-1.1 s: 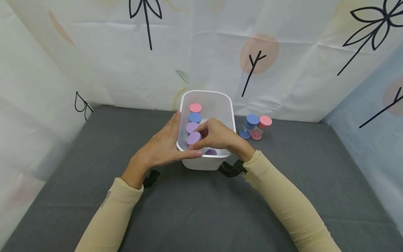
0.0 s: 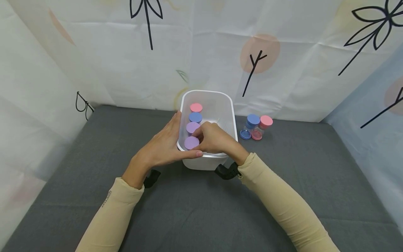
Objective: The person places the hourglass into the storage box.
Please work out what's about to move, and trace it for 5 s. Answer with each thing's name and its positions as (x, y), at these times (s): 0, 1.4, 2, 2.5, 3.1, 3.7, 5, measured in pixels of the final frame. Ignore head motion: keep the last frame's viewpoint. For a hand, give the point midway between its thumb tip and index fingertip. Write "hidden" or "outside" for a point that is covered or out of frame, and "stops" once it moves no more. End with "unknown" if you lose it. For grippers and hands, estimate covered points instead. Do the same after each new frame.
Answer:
pink hourglass: (261, 128) (261, 128) (261, 128) (261, 128) (261, 128) (263, 128) (292, 112)
right hand: (190, 150) (200, 138) (219, 135) (253, 117) (270, 113) (265, 119) (294, 99)

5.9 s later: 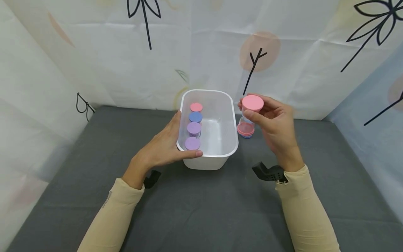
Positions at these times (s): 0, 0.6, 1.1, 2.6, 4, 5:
pink hourglass: (249, 117) (226, 111) (218, 113) (211, 120) stops
right hand: (245, 105) (218, 103) (209, 107) (207, 117) (209, 112) (257, 106)

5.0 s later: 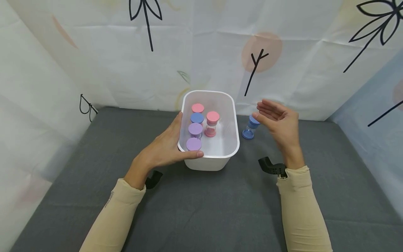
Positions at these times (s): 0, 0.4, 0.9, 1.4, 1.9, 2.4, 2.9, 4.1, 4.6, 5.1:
blue hourglass: (251, 127) (251, 127) (252, 127) (256, 122) (273, 116) hidden (214, 137) (209, 142) (208, 142) (206, 142)
right hand: (258, 107) (260, 111) (253, 118) (260, 111) (281, 96) (239, 112) (208, 128) (206, 141) stops

